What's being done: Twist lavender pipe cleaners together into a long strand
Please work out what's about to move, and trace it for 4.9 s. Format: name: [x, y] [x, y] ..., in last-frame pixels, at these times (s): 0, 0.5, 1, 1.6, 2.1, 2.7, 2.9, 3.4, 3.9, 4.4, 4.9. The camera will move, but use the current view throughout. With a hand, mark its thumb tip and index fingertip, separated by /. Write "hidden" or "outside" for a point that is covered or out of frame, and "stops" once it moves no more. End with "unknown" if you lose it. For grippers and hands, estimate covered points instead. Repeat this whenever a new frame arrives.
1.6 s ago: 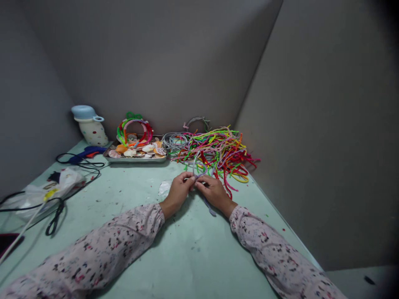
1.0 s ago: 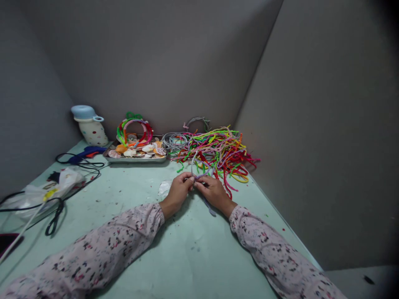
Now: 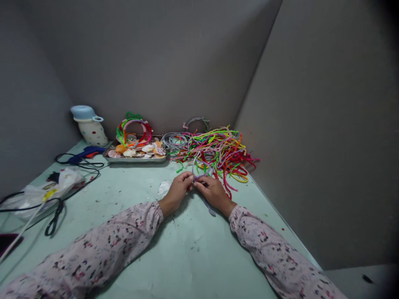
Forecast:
right hand: [196, 184]/[193, 185] [196, 184]/[193, 185] [196, 184]/[193, 184] [196, 184]/[192, 183] [196, 184]/[192, 183] [196, 184]/[192, 182] [196, 183]/[193, 182] [197, 183]/[195, 179] [197, 182]/[195, 179] [197, 183]/[197, 178] [198, 183]/[195, 172]

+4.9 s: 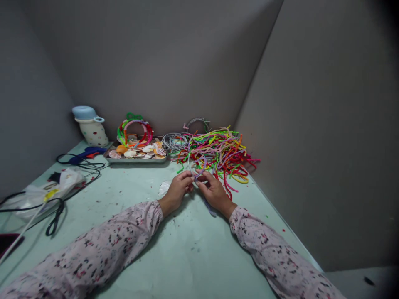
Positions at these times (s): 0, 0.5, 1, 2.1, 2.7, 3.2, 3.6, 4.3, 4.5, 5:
lavender pipe cleaner strand: [198, 175] [202, 173] [202, 172] [202, 171] [202, 172] [202, 171] stops

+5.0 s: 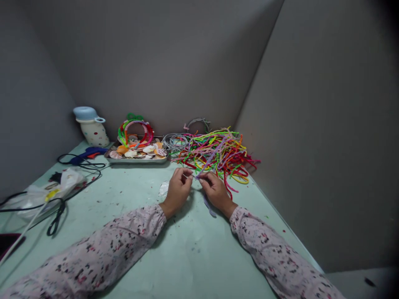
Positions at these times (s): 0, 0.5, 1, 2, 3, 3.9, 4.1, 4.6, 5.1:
lavender pipe cleaner strand: [203, 169] [201, 168] [195, 164] [197, 162] [200, 163] [190, 162] [200, 162] [188, 162] [184, 164]

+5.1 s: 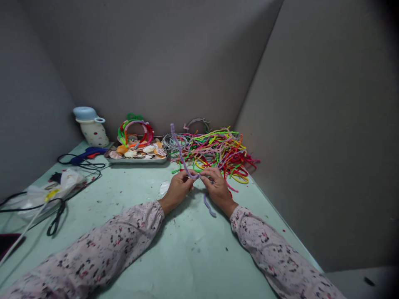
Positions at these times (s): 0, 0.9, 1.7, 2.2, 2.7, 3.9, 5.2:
lavender pipe cleaner strand: [184, 164] [181, 174] [182, 167] [177, 180] [185, 182] [183, 177] [178, 176]
right hand: [203, 177]/[199, 174] [202, 177]/[199, 175] [203, 177]/[199, 175] [202, 177]/[200, 175] [201, 179]/[198, 175] [199, 181]/[198, 178] [198, 182]/[197, 182]

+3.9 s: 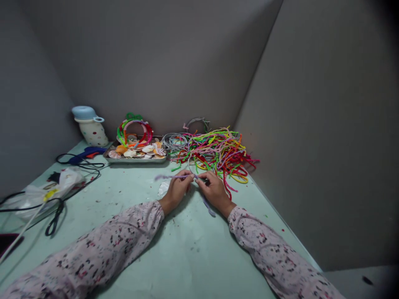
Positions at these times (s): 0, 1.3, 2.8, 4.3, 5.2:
lavender pipe cleaner strand: [183, 177] [178, 176] [175, 175] stops

